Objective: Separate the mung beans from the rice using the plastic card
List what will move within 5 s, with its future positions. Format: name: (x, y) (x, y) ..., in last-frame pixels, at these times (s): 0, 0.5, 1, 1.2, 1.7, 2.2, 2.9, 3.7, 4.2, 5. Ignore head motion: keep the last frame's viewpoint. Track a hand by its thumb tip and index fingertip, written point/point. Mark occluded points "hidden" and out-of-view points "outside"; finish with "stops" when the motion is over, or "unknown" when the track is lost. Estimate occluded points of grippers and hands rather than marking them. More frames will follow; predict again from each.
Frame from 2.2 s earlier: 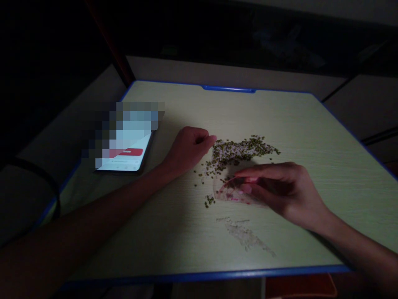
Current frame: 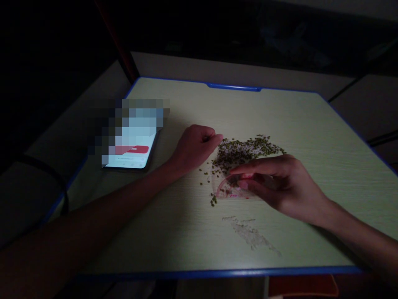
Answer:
clear pink plastic protractor card: (236, 187) (235, 186) (229, 191) (227, 193) (224, 195) (240, 183) (235, 186) (231, 191) (233, 197) (245, 221)
small cluster of green mung beans: (234, 179) (234, 179) (232, 179) (232, 180) (231, 182) (235, 180) (234, 178) hidden hidden (244, 182)
right hand: (242, 181)/(226, 179) (240, 183)/(228, 178) (235, 187)/(223, 180) (234, 189)/(222, 181) (228, 190)/(216, 183) (246, 181)/(234, 174) (239, 183)/(228, 176) (237, 186)/(222, 182) (237, 193)/(221, 193) (257, 218)/(241, 211)

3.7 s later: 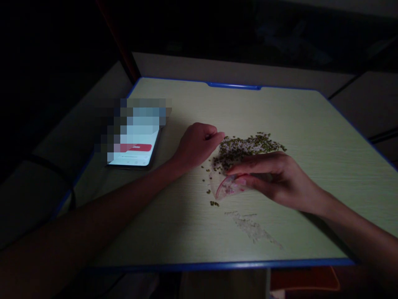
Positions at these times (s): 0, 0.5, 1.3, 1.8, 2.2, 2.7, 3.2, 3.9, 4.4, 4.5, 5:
clear pink plastic protractor card: (232, 187) (235, 192) (247, 214) (312, 212) (294, 212) (268, 210) (259, 192) (239, 223) (233, 254) (240, 231) (246, 227)
white plastic container: (224, 287) (224, 287) (224, 287) (224, 287) (224, 287) (221, 279) (217, 281) outside stops
small pile of white rice: (252, 229) (252, 229) (252, 235) (249, 233) (249, 233) (249, 227) (239, 227) (236, 238) (236, 272) hidden hidden
left hand: (222, 134)/(211, 149) (223, 134)/(211, 150) (222, 134)/(211, 149) (222, 131)/(211, 147) (253, 189)/(221, 211) (188, 277)/(181, 264) (191, 274)/(192, 259) (185, 291)/(188, 262) (186, 293)/(188, 262) (186, 294)/(188, 264) (185, 291)/(187, 261)
right hand: (238, 182)/(223, 177) (239, 188)/(223, 188) (257, 211)/(243, 205) (325, 219)/(324, 206) (312, 218)/(307, 203) (277, 213)/(272, 198) (274, 194)/(263, 179) (244, 222)/(230, 203) (236, 246)/(222, 230) (246, 232)/(231, 212) (252, 227)/(238, 209)

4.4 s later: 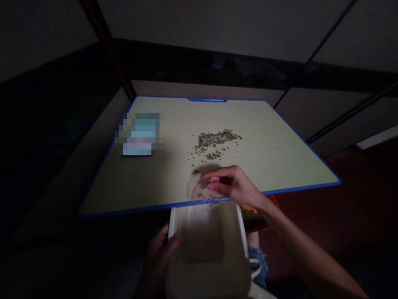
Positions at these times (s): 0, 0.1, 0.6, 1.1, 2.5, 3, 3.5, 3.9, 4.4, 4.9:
clear pink plastic protractor card: (206, 192) (210, 181) (215, 183) (209, 194) (207, 176) (212, 172) (212, 176) (215, 173) (212, 171) (207, 173)
white plastic container: (208, 249) (208, 249) (208, 249) (207, 249) hidden (199, 213) stops
right hand: (207, 187)/(199, 182) (213, 180)/(205, 173) (218, 181)/(211, 174) (212, 193)/(206, 186) (211, 167)/(215, 168) (218, 163)/(223, 164) (215, 167)/(219, 168) (218, 164)/(223, 167) (214, 163)/(219, 165) (210, 165)/(215, 166)

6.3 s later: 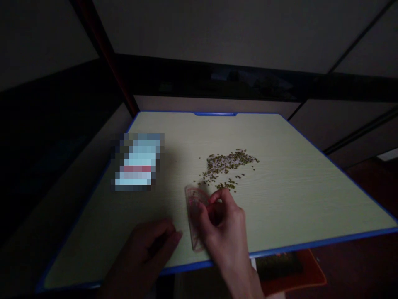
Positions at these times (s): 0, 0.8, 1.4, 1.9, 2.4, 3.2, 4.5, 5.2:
clear pink plastic protractor card: (197, 216) (209, 219) (220, 215) (214, 211) (221, 215) (224, 214) (217, 211) (224, 210)
right hand: (201, 204)/(209, 211) (211, 203)/(219, 212) (226, 202)/(235, 210) (220, 196)/(227, 204) (226, 200)/(234, 208) (227, 197)/(236, 206) (221, 196)/(229, 202) (228, 196)/(237, 204)

